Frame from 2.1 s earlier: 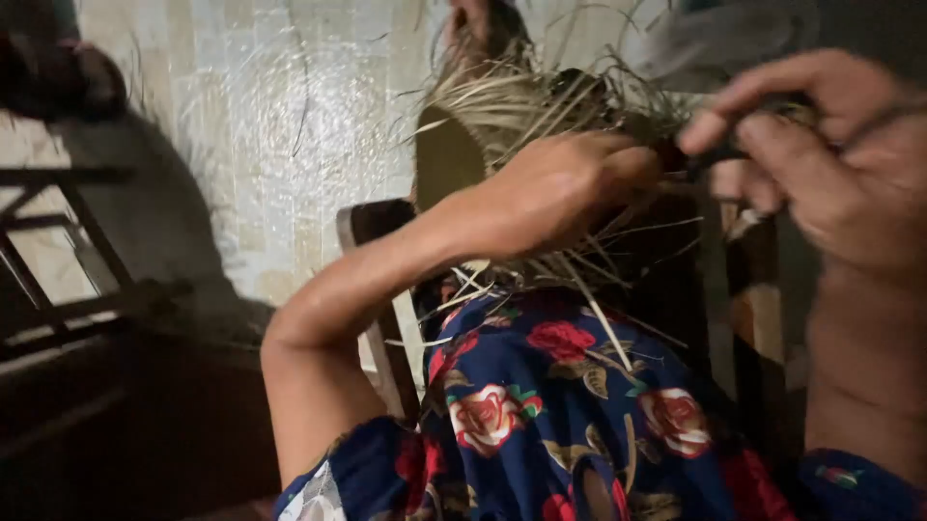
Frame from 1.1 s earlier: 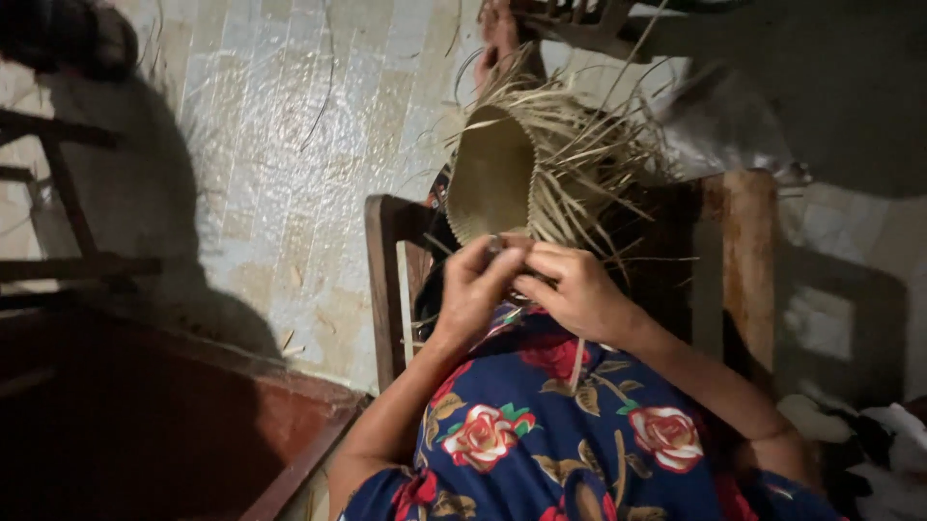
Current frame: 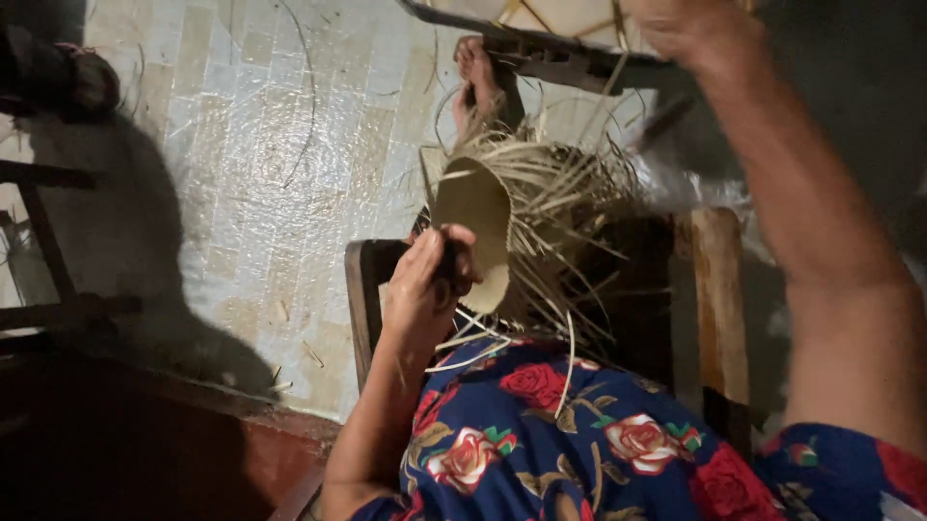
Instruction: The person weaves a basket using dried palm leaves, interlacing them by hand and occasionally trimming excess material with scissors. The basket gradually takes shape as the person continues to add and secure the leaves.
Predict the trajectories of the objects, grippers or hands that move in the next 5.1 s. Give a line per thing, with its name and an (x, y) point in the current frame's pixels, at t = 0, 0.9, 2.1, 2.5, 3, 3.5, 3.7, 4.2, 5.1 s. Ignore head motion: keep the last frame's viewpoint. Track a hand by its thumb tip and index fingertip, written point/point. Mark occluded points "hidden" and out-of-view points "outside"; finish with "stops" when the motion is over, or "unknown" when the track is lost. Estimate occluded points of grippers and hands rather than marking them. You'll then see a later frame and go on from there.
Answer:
woven palm-leaf basket: (519, 232) (519, 232) (462, 240) (448, 239) (450, 237) (447, 239) (446, 239) (447, 243) (459, 243)
small dark weaving pick: (448, 260) (509, 272) hidden hidden hidden hidden hidden hidden hidden
left hand: (457, 254)/(465, 248) (528, 305)/(548, 297) (464, 284)/(460, 266) (454, 287)/(449, 272) (454, 289)/(450, 275) (457, 290)/(451, 275) (454, 291)/(450, 275) (436, 276)/(443, 281) (459, 277)/(465, 276)
right hand: (718, 5)/(673, 19) (505, 276)/(494, 262) (482, 274)/(477, 269) (462, 276)/(458, 273) (451, 291)/(454, 294) (452, 274)/(449, 274) (451, 267)/(456, 270) (521, 184)/(519, 178) (486, 253)/(470, 231)

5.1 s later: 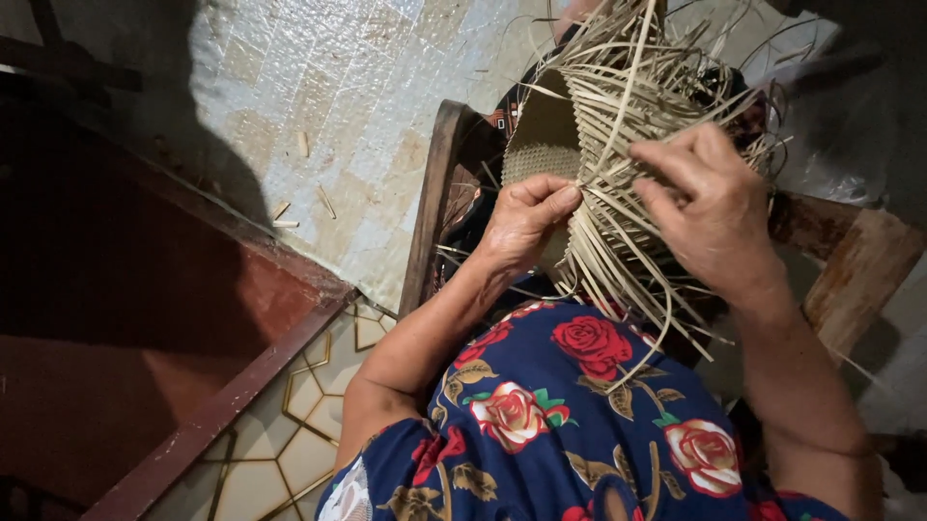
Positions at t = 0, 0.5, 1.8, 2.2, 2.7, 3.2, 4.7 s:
woven palm-leaf basket: (608, 156) (609, 154) (671, 174) (625, 148) (625, 138) (632, 145) (653, 159)
black-handled scissors with yellow accent: hidden hidden hidden hidden hidden (718, 223) (785, 315)
left hand: (575, 195)/(579, 194) (578, 183)/(578, 186) (643, 258)/(651, 233) (613, 238)/(610, 199) (601, 188)/(605, 181) (608, 225)/(603, 199) (653, 238)/(629, 222)
right hand: (637, 182)/(635, 147) (614, 226)/(638, 197) (692, 246)/(704, 235) (638, 217)/(641, 201) (640, 221)/(633, 199) (606, 238)/(584, 196) (849, 232)/(814, 210)

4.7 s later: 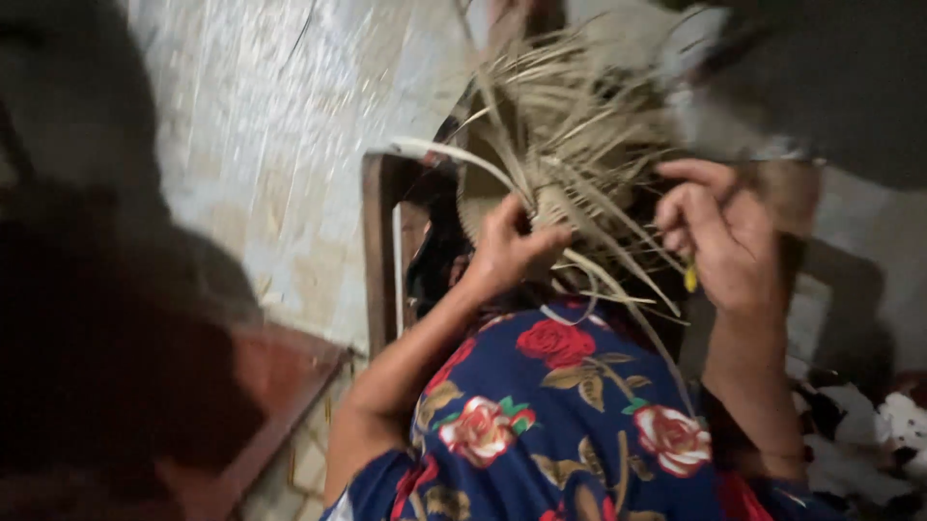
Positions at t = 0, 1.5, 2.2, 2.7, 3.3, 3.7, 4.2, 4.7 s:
woven palm-leaf basket: (547, 162) (536, 180) (535, 164) (527, 169) (521, 189) (527, 167) (515, 187) (516, 176)
black-handled scissors with yellow accent: (691, 272) (465, 208) (492, 203) (422, 169) (405, 171) (449, 192) (281, 174) (475, 210)
left hand: (565, 231)/(543, 222) (511, 266)/(495, 226) (532, 229)/(503, 170) (485, 207)/(444, 158) (475, 208)/(426, 162) (491, 211)/(442, 177) (352, 191)/(317, 173) (501, 264)/(480, 222)
right hand: (693, 184)/(668, 173) (581, 175)/(571, 146) (560, 208)/(533, 168) (513, 199)/(517, 187) (503, 226)/(496, 206) (488, 222)/(489, 228) (484, 187)/(490, 192) (469, 175)/(478, 190)

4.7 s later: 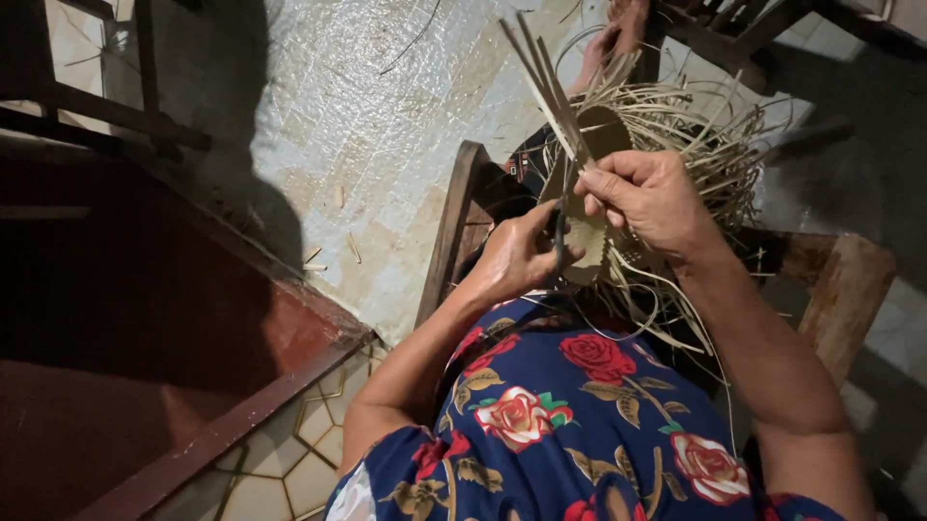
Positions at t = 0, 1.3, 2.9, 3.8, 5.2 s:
woven palm-leaf basket: (620, 181) (625, 177) (687, 194) (687, 194) (643, 209)
black-handled scissors with yellow accent: (563, 210) (579, 188) (691, 43) outside hidden
left hand: (587, 256)/(571, 218) (588, 242)/(574, 183) (663, 82)/(666, 67) outside (620, 292)/(635, 247)
right hand: (582, 167)/(584, 184) (588, 182)/(591, 194) (891, 112)/(766, 143) outside (902, 382)/(879, 380)

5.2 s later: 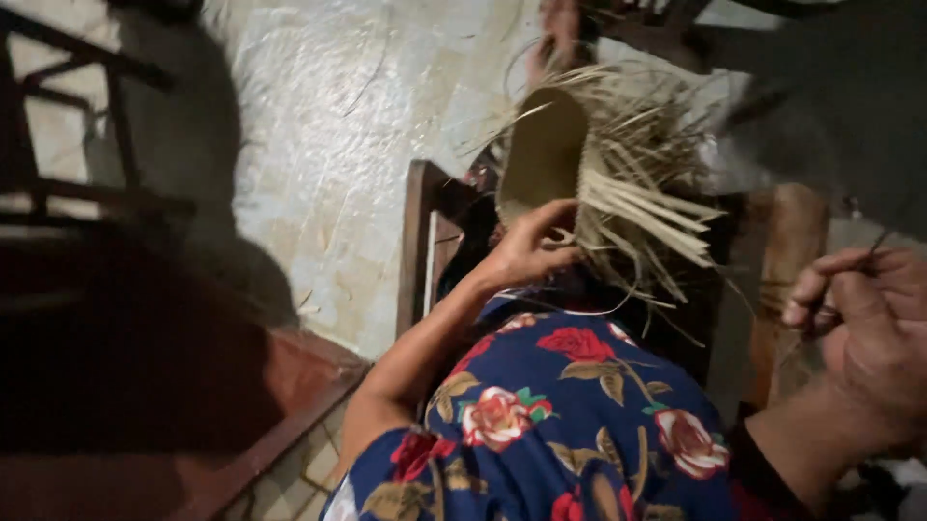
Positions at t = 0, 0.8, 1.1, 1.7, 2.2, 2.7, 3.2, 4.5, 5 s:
woven palm-leaf basket: (587, 171) (586, 164) (568, 169) (556, 166) (550, 163) (552, 171) (555, 175) (566, 180) (568, 176)
small dark weaving pick: hidden (651, 205) (628, 208) hidden hidden hidden hidden hidden hidden
left hand: (581, 251)/(587, 208) (589, 224)/(581, 197) (579, 219)/(570, 185) (556, 184)/(550, 194) (541, 206)/(539, 216) (545, 211)/(543, 213) (548, 212)/(543, 217) (564, 227)/(562, 223) (567, 224)/(565, 221)
right hand: (838, 268)/(820, 272) (633, 203)/(642, 177) (603, 213)/(610, 206) (634, 202)/(620, 199) (576, 221)/(562, 209) (586, 233)/(559, 222) (595, 250)/(562, 237) (589, 253)/(571, 231) (585, 236)/(580, 228)

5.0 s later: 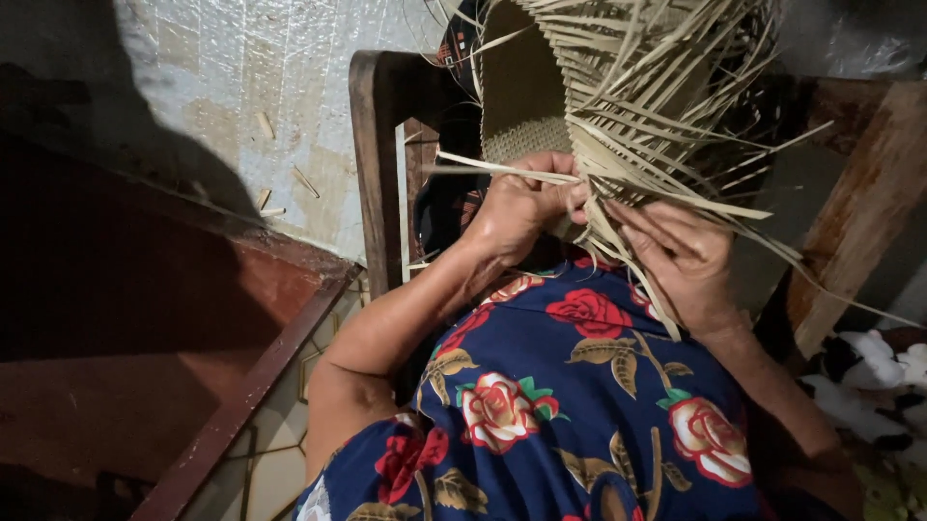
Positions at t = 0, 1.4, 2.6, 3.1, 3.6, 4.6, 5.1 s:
woven palm-leaf basket: (597, 109) (588, 122) (583, 120) (576, 119) (574, 120) (580, 125) (591, 130)
left hand: (589, 189)/(586, 177) (566, 233)/(578, 219) (565, 214)/(563, 204) (562, 206)/(557, 198) (554, 200)/(553, 196) (569, 204)/(563, 195) (579, 206)/(573, 188)
right hand: (616, 222)/(611, 213) (626, 233)/(610, 198) (604, 227)/(594, 189) (599, 215)/(591, 206) (601, 225)/(601, 213) (623, 245)/(605, 221) (615, 223)/(597, 204)

